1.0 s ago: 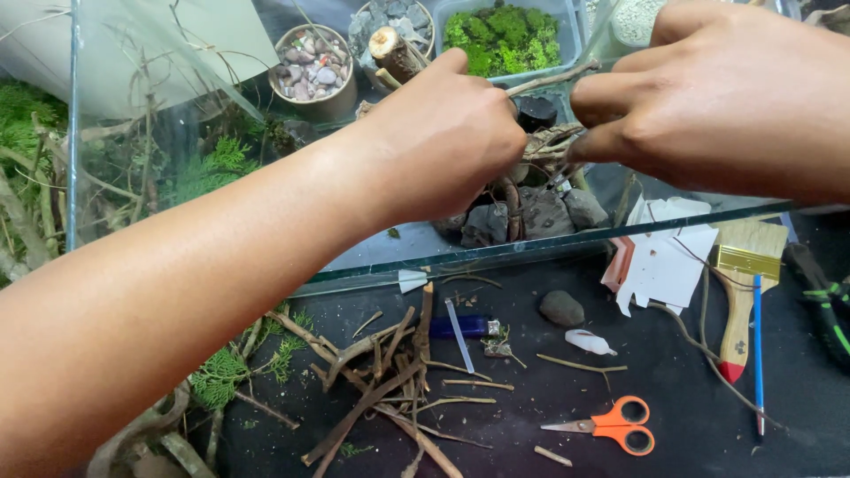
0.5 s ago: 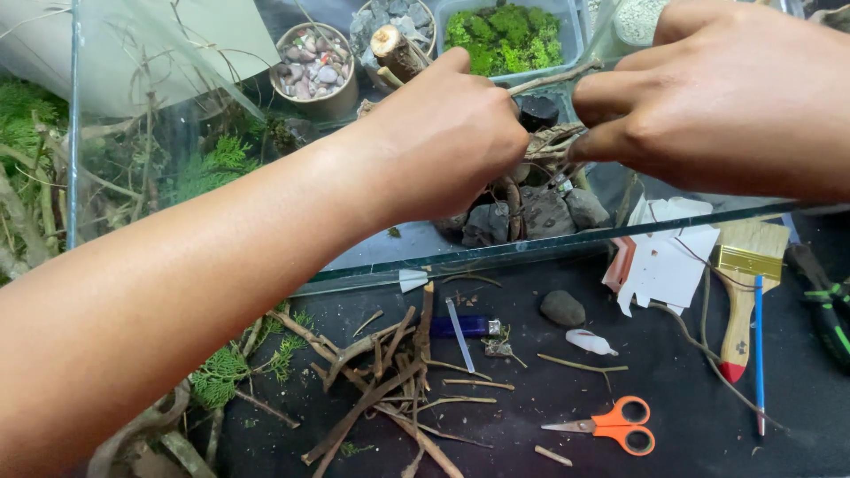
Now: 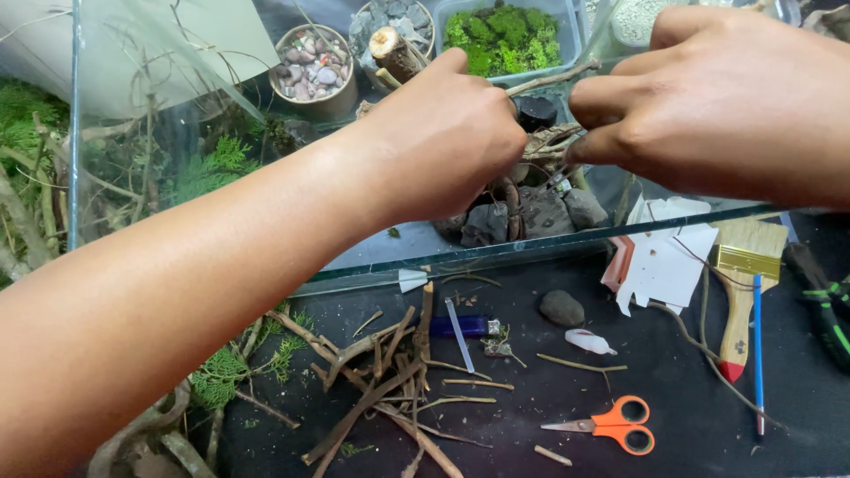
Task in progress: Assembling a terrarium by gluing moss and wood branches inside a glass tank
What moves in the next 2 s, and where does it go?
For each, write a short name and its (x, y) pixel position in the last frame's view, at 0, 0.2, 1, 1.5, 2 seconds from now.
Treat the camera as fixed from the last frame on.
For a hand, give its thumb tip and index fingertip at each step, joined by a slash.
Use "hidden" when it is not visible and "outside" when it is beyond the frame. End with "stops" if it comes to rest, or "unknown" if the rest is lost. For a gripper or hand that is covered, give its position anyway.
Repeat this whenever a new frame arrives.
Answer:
metal tweezers: (566, 153) (566, 152) (606, 144) (629, 133) (643, 108)
left hand: (473, 157)/(473, 168) (471, 156)/(471, 166) (462, 148)/(464, 166) (461, 139)/(458, 153) unknown
right hand: (627, 140)/(603, 156) (629, 142)/(599, 157) (658, 124)/(617, 114) (675, 111)/(647, 94) (690, 84)/(658, 68)

